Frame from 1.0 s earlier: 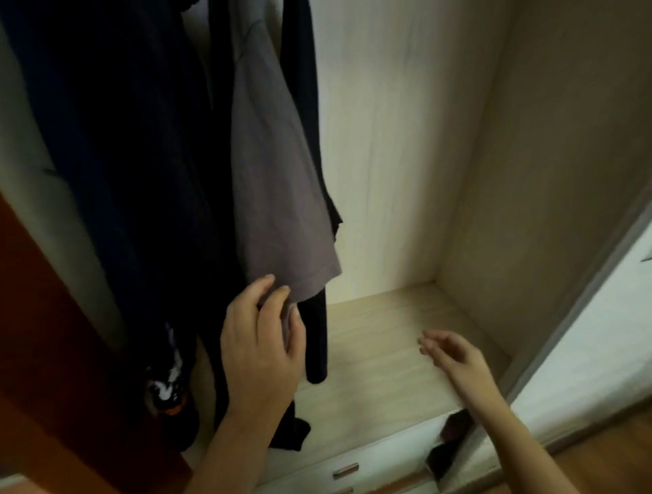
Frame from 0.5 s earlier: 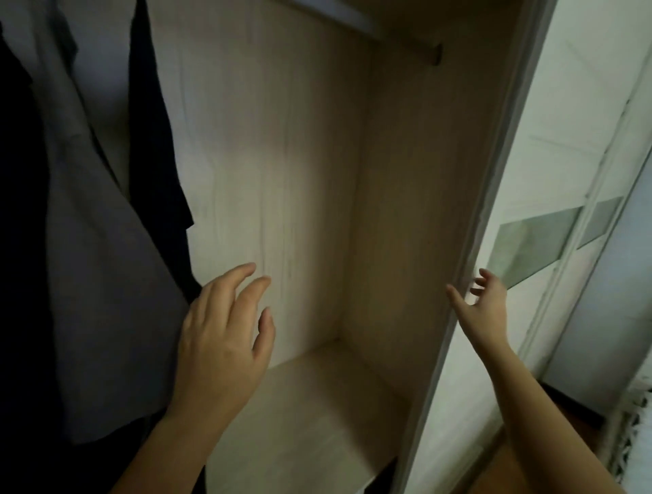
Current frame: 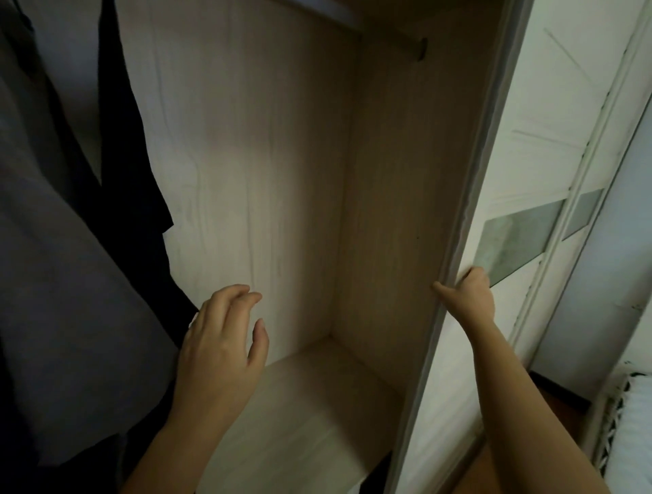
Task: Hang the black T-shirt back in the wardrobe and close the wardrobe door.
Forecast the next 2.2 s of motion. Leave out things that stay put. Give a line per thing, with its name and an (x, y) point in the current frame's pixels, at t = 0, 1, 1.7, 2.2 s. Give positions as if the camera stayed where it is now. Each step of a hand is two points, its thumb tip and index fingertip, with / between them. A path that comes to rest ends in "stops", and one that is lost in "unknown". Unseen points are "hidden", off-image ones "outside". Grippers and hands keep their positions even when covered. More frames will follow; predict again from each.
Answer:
white sliding wardrobe door with glass strip: (517, 242) (331, 373) (52, 485) (37, 486)
right hand: (432, 283)/(461, 282) (177, 412)/(256, 382) outside outside

